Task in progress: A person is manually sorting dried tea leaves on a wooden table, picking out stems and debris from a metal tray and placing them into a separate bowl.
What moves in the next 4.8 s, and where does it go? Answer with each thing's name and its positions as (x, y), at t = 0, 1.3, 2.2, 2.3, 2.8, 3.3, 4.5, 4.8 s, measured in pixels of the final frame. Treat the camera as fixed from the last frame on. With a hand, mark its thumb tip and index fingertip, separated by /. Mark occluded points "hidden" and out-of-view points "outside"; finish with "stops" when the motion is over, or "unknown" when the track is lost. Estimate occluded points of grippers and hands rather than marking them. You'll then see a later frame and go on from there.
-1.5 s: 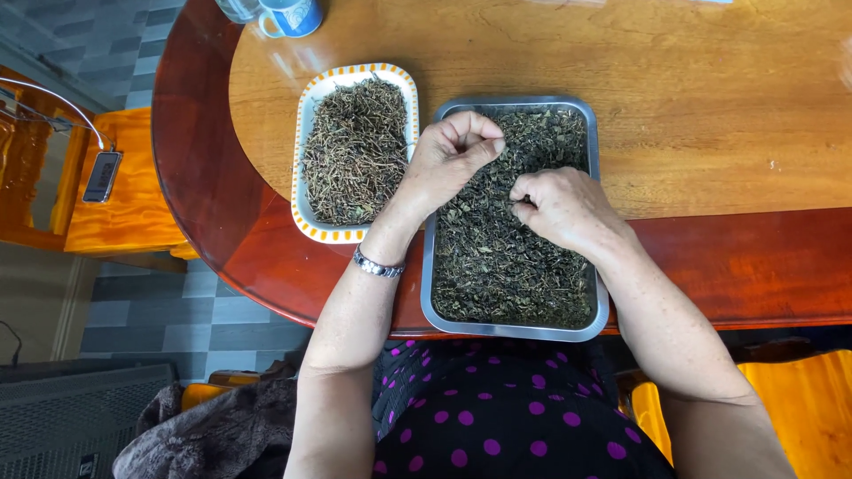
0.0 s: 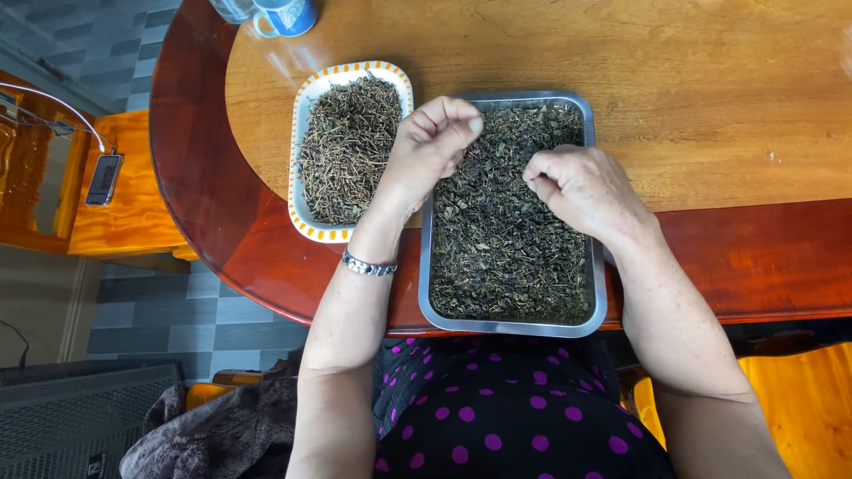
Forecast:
small bunch of dried tea stems: (469, 122) (452, 118) hidden hidden hidden hidden (341, 117) hidden
small bunch of dried tea stems: (530, 180) hidden (518, 153) (532, 141) (512, 154) (513, 154) (348, 102) hidden
left hand: (479, 121)/(477, 116) (457, 119)/(459, 115) (447, 196)/(451, 204) (444, 192)/(448, 201) (463, 188)/(469, 189) (474, 183)/(473, 189) (335, 128)/(344, 114) (299, 201)/(308, 213)
right hand: (535, 175)/(529, 185) (457, 233)/(462, 213) (525, 152)/(517, 145) (537, 142)/(530, 136) (521, 149)/(509, 144) (517, 159)/(512, 153) (346, 101)/(345, 105) (404, 90)/(400, 104)

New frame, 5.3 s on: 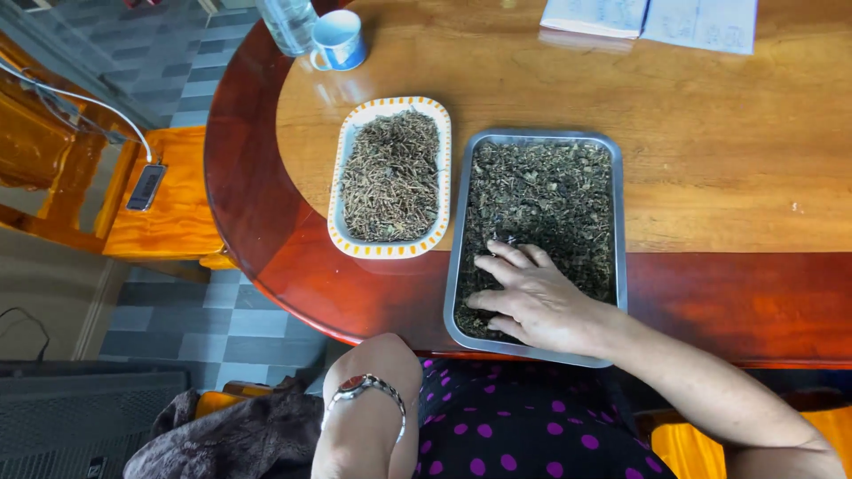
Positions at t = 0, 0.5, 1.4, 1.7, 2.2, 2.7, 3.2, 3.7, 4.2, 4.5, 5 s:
left hand: (438, 254)/(457, 292) (402, 245)/(425, 300) (571, 179)/(574, 171) (529, 212)/(530, 171) (534, 226)/(542, 179) (546, 218)/(566, 198) (541, 219)/(544, 214) (535, 188)/(541, 191) (532, 168)/(537, 162) (535, 156)/(545, 136) (514, 163)/(528, 150)
right hand: (494, 325)/(476, 306) (527, 191)/(527, 194) (589, 144)/(594, 139) (591, 150)/(596, 137) (594, 150)/(598, 138) (591, 148)/(596, 137) (602, 134)/(609, 121) (577, 162)/(578, 151) (533, 216)/(531, 217) (520, 222)/(518, 222) (546, 179)/(543, 184)

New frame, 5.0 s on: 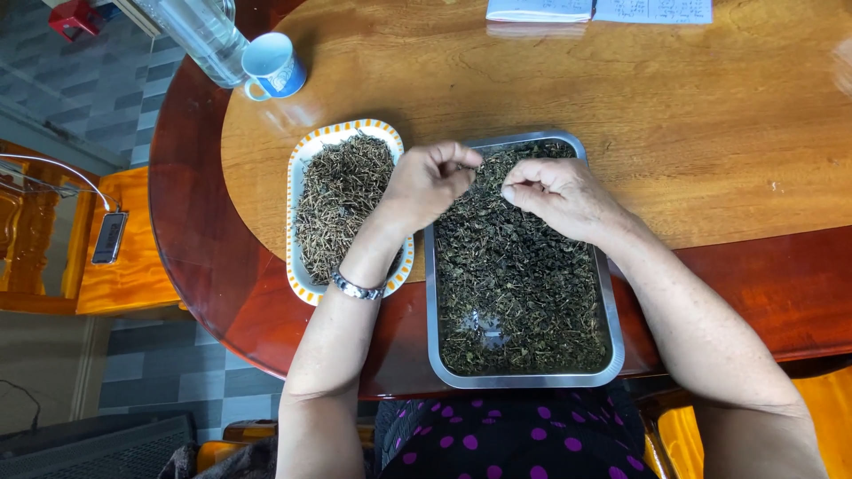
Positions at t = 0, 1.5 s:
left hand: (471, 176)/(483, 160) (468, 147)/(479, 151)
right hand: (505, 190)/(504, 195) (500, 249)/(503, 258)

